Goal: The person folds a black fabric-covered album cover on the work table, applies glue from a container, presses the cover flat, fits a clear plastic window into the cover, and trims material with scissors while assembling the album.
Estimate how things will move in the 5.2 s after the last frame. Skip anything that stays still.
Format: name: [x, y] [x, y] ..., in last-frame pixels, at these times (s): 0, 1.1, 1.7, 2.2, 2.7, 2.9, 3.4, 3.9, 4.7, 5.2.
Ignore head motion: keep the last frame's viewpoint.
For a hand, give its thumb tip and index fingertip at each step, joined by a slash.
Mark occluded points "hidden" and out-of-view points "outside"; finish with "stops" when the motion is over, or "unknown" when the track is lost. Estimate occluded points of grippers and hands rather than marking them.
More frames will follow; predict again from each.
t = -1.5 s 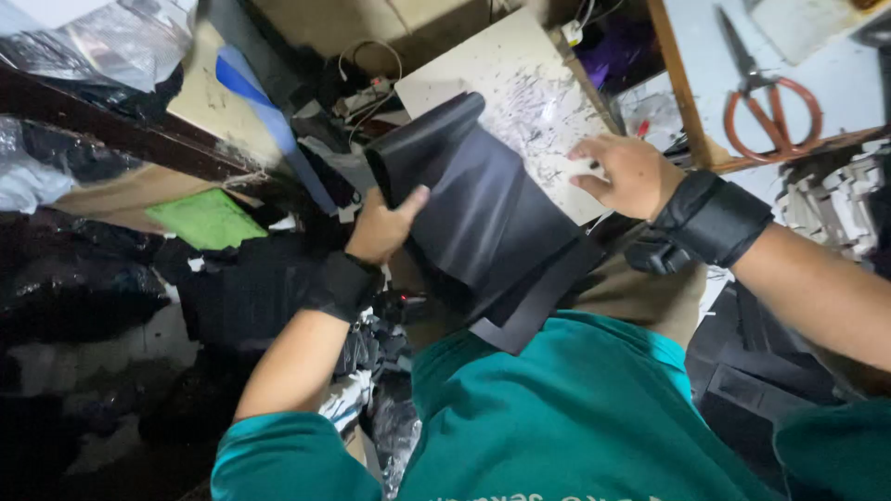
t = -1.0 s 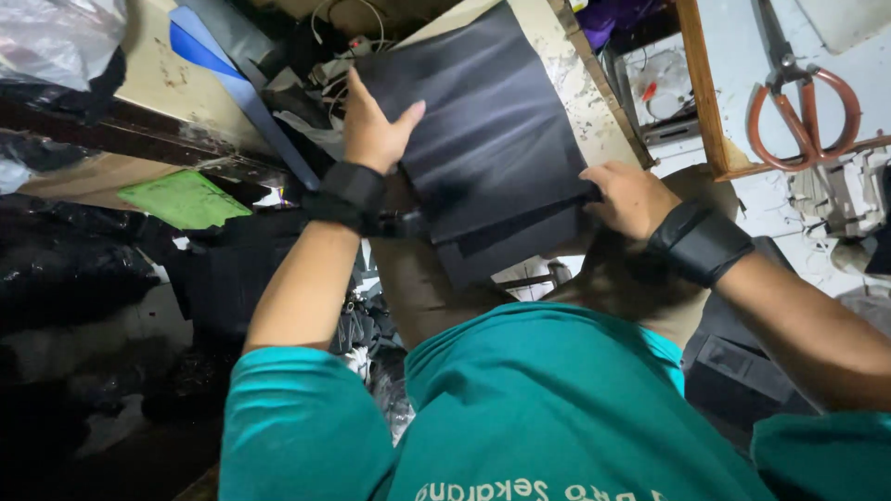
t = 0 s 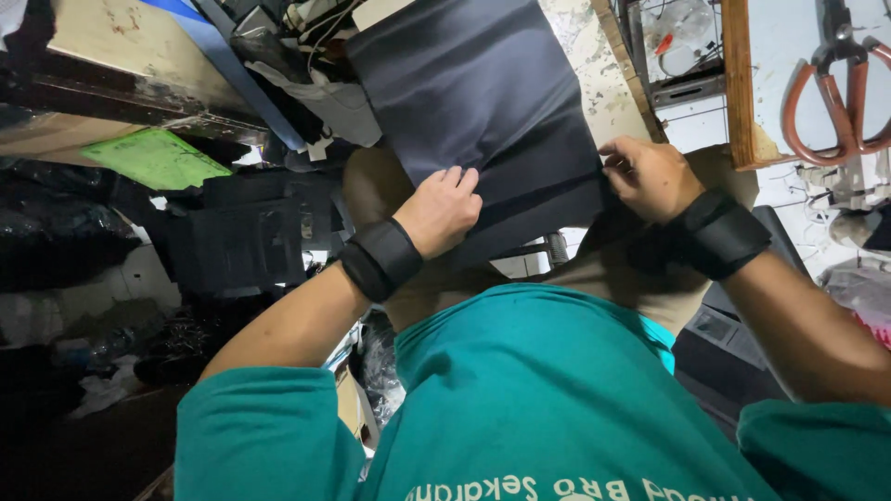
black album cover: [480, 122] [474, 123] [483, 95] [480, 106] [481, 98] [491, 104] stops
orange-handled scissors: [841, 53] [841, 53] [841, 53] [841, 53] [841, 53] [841, 53] [860, 67] [694, 196] [652, 182] [642, 177]
left hand: [469, 206]/[466, 205] [473, 206]/[466, 208] [387, 21]/outside [390, 82]/[347, 50] [388, 63]/[323, 8] [485, 94]/[491, 58] [570, 117]/[560, 111] [569, 95]/[557, 107] [568, 114]/[557, 108] [567, 118]/[556, 114]
right hand: [607, 172]/[602, 154] [604, 171]/[599, 153] [609, 185]/[615, 164] [607, 200]/[609, 176] [671, 164]/[674, 145] [842, 115]/[874, 89] [826, 140]/[871, 85] [683, 241]/[689, 190] [638, 219]/[653, 175] [630, 202]/[639, 162]

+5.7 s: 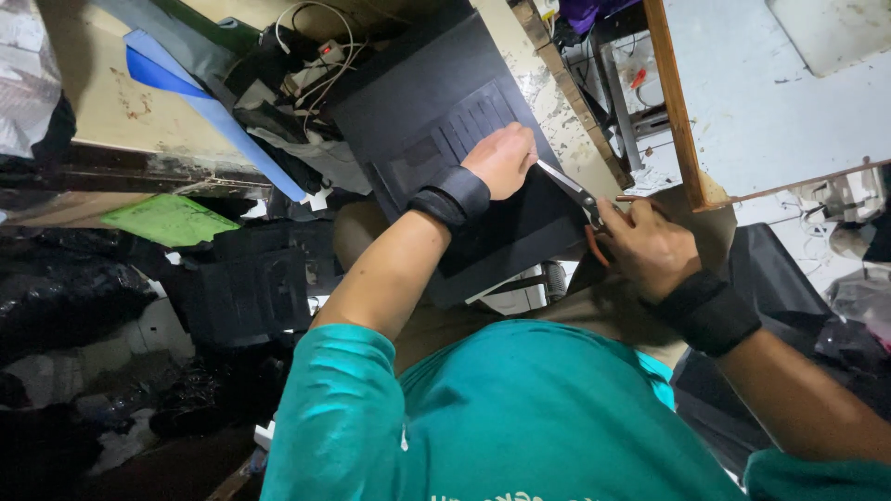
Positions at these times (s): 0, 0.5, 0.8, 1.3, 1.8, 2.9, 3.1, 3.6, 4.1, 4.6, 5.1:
black album cover: [459, 150] [448, 153] [457, 152] [457, 147] [457, 157] [422, 173] [430, 179] [427, 186] [433, 187] stops
orange-handled scissors: [593, 212] [507, 236] [462, 248] [454, 242] [646, 198] [757, 69] stops
left hand: [534, 160]/[524, 155] [391, 211]/[389, 202] [413, 229]/[403, 222] [417, 220]/[406, 216] [373, 153]/[356, 137] [322, 204]/[318, 205] [342, 238]/[343, 249] [356, 272]/[368, 280] [397, 183]/[399, 156] [413, 150]/[418, 126] [408, 146]/[416, 132]
right hand: [598, 226]/[602, 201] [528, 259]/[517, 224] [485, 259]/[465, 232] [489, 246]/[466, 232] [636, 207]/[650, 152] [658, 164]/[667, 137] [553, 196]/[553, 175] [526, 173]/[520, 151] [545, 196]/[539, 173] [551, 204]/[545, 181] [549, 205]/[545, 182]

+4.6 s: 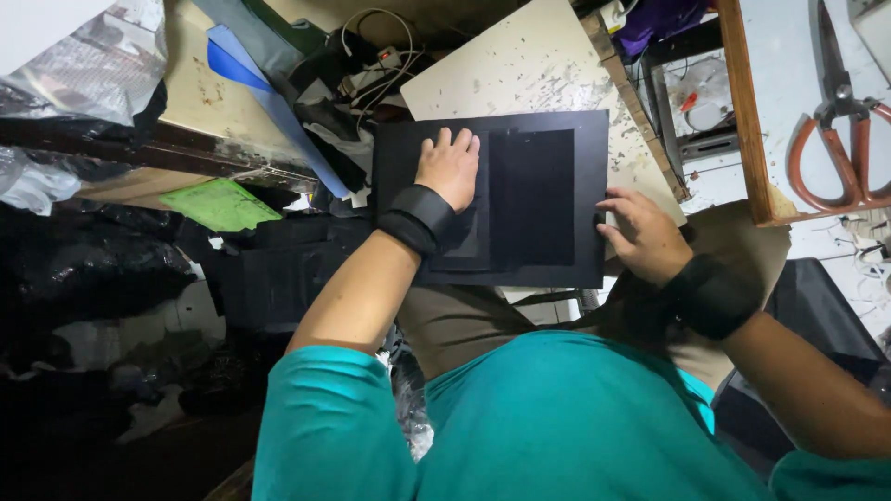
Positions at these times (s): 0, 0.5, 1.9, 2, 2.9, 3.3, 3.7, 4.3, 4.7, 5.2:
left hand: [468, 164]/[474, 142] [463, 160]/[471, 148] [475, 148]/[475, 139] [474, 147]/[467, 144] [485, 156]/[480, 143] [481, 154]/[475, 149] [479, 154]/[472, 149] stops

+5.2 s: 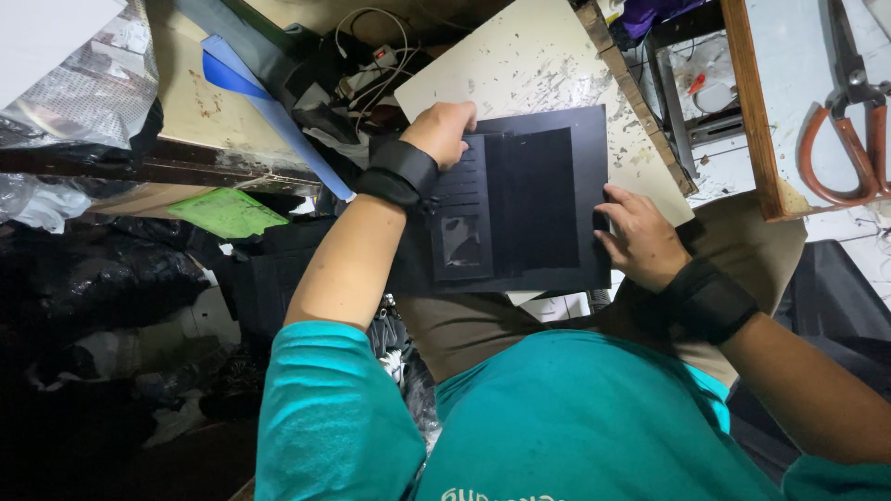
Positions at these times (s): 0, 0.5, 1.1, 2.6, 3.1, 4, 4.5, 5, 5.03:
left hand: [464, 146]/[468, 128] [474, 152]/[465, 159] [466, 155]/[466, 156] [447, 137]/[442, 144] [440, 143]/[440, 147] [477, 158]/[481, 133] [515, 168]/[506, 128] [555, 167]/[534, 122] [558, 166]/[537, 123]

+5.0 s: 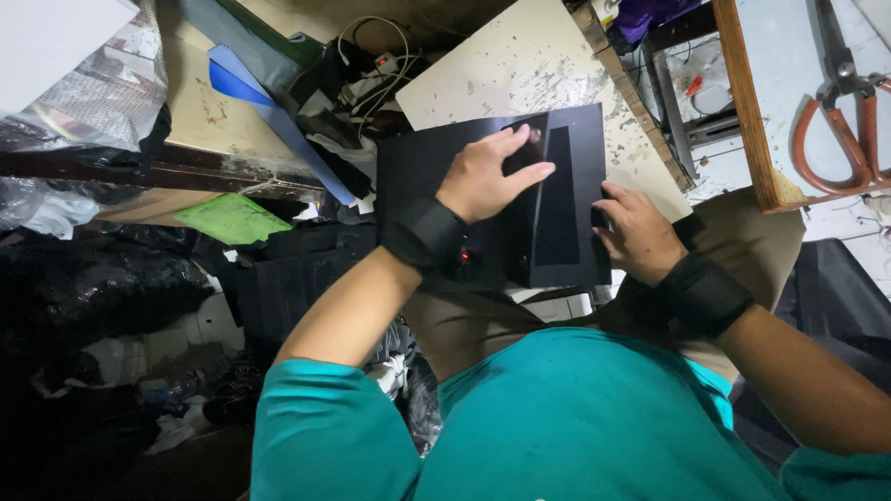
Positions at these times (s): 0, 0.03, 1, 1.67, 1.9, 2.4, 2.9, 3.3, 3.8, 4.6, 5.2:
black album cover: [493, 199] [493, 199] [488, 198] [489, 198] [488, 199] [490, 196] [492, 199] [493, 199] [469, 176] [473, 174] [473, 183]
left hand: [553, 170]/[533, 127] [556, 169]/[536, 128] [563, 212]/[556, 160] [556, 212]/[556, 162] [555, 212]/[554, 164] [552, 208]/[544, 169] [550, 211]/[542, 175] [547, 210]/[538, 173] [440, 174]/[422, 177] [483, 188]/[487, 175] [484, 184]/[485, 183]
right hand: [596, 231]/[593, 205] [595, 231]/[593, 205] [596, 229]/[591, 199] [593, 231]/[590, 201] [593, 231]/[590, 200] [595, 234]/[591, 202] [593, 231]/[590, 201] [587, 250]/[588, 206] [600, 235]/[590, 200] [672, 222]/[676, 179] [836, 178]/[852, 143]

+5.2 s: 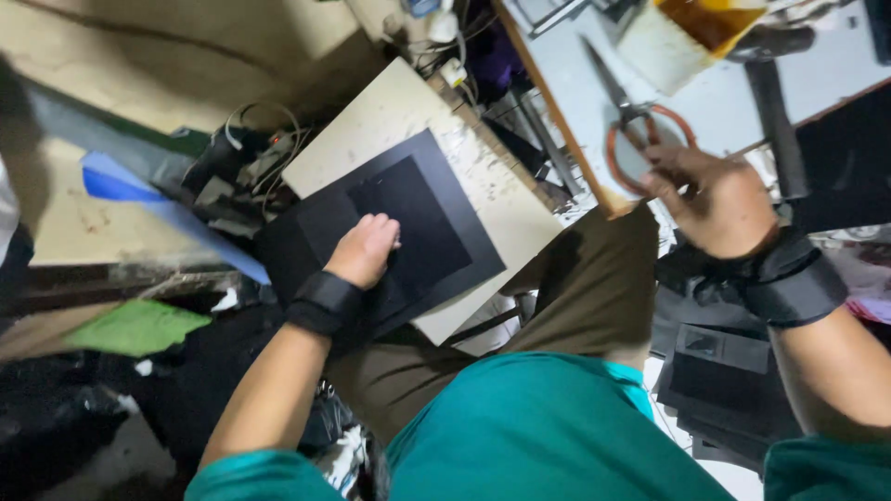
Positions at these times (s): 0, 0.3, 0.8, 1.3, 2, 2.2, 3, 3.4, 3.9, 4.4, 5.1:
black album cover: [379, 244] [375, 249] [354, 244] [358, 247] [353, 240] [355, 240] [361, 235] [364, 232] [372, 231] [376, 233] [373, 243]
small white glue spreader: hidden hidden outside outside outside outside outside outside outside [442, 170] [408, 143]
left hand: [389, 243]/[390, 242] [388, 247]/[382, 249] [396, 254]/[392, 246] [397, 242]/[426, 209] [407, 229]/[426, 210] [408, 230]/[422, 215] [404, 240]/[397, 245] [405, 237]/[413, 220] [415, 241]/[417, 216] [421, 246]/[415, 218] [422, 258]/[418, 226]
right hand: [647, 183]/[649, 154] [771, 111]/[786, 82] outside outside outside outside outside outside outside [459, 158]/[449, 149] [411, 134]/[411, 133]

